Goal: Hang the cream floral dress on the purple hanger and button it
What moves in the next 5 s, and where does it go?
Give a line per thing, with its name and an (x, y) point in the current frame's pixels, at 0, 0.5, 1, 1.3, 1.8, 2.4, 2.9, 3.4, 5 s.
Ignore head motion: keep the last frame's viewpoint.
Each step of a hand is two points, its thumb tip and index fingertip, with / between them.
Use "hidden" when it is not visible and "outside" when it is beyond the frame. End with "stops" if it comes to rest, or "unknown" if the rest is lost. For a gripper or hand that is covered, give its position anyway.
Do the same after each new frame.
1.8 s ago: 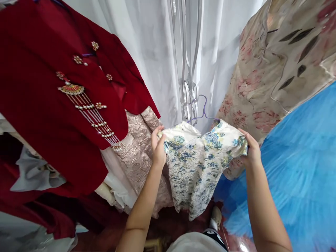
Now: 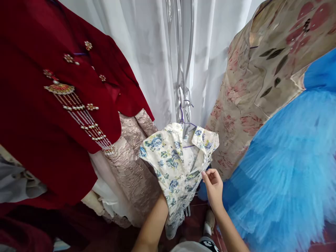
cream dress with blue flowers: (177, 172) (177, 168) (185, 166) (185, 165) (181, 162) (190, 163) (188, 155) (183, 167) (197, 191)
right hand: (202, 173)/(205, 176) (184, 177)/(189, 187) (185, 184)/(190, 191) (185, 184)/(190, 191) (182, 159)/(184, 167) (190, 138)/(190, 142) (185, 152)/(186, 156) (185, 172)/(186, 176) (222, 175)/(223, 179)

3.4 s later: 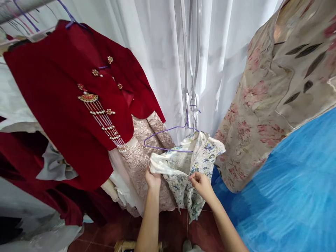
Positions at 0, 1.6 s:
cream dress with blue flowers: (188, 172) (197, 200)
right hand: (189, 177)/(190, 182) (225, 188)/(227, 193)

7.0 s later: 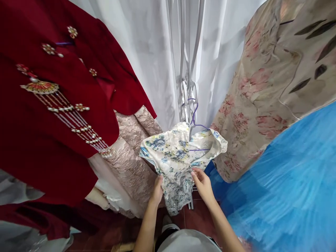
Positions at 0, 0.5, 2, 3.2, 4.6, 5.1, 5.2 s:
cream dress with blue flowers: (178, 162) (180, 160) (192, 167) (185, 166) (215, 194) (188, 164) (185, 160)
left hand: (166, 175)/(166, 172) (171, 177)/(169, 174) (193, 136)/(196, 136) unknown
right hand: (193, 172)/(192, 171) (187, 167)/(189, 169) (196, 140)/(196, 145) (182, 177)/(184, 182) (221, 141)/(217, 144) (214, 137)/(215, 142) (213, 136)/(213, 141)

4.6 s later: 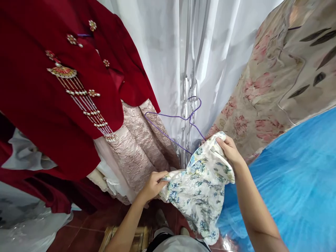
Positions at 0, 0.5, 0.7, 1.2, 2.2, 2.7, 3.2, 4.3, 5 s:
cream dress with blue flowers: (204, 185) (182, 157) (180, 152) (189, 162) hidden (189, 172) (178, 157) (187, 161) (183, 158)
purple wire hanger: (184, 126) (184, 126) (184, 126) (184, 126) hidden hidden (173, 120) stops
left hand: (169, 179)/(167, 184) (139, 136)/(144, 134) (146, 117)/(150, 110) (164, 121)/(167, 124) unknown
right hand: (216, 138)/(213, 141) (210, 133)/(211, 139) (209, 132)/(209, 138) (229, 149)/(230, 157) (219, 217)/(206, 216) (194, 180)/(192, 178) (184, 169)/(186, 175) (186, 180)/(186, 186) (187, 133)/(188, 137)

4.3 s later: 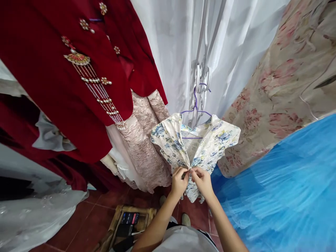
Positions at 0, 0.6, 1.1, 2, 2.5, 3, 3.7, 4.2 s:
cream dress with blue flowers: (193, 153) (189, 148) (190, 149) (186, 141) (189, 164) (203, 199) (185, 154) (183, 136)
left hand: (188, 172)/(189, 174) (189, 175)/(188, 180) (183, 130)/(186, 121) (157, 104)/(158, 105) (169, 147)/(170, 150) (200, 183)/(201, 186) (160, 154)/(160, 154) (145, 108)/(152, 106)
right hand: (191, 170)/(190, 175) (195, 124)/(196, 129) (199, 116)/(200, 123) (191, 144)/(194, 151) (185, 170)/(185, 165) (218, 173)/(218, 176) (201, 125)/(205, 129) (208, 124)/(210, 128)

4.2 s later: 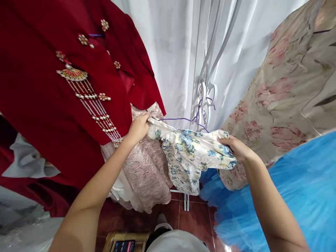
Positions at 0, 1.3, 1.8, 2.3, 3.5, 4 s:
cream dress with blue flowers: (189, 153) hidden (186, 175) (185, 159) (212, 184) (195, 158)
purple wire hanger: (193, 121) hidden hidden (209, 133) stops
right hand: (215, 139)/(216, 142) (211, 235)/(196, 200) (203, 190)/(195, 188) (186, 171)/(189, 180) (213, 144)/(211, 150) (195, 155)/(197, 161)

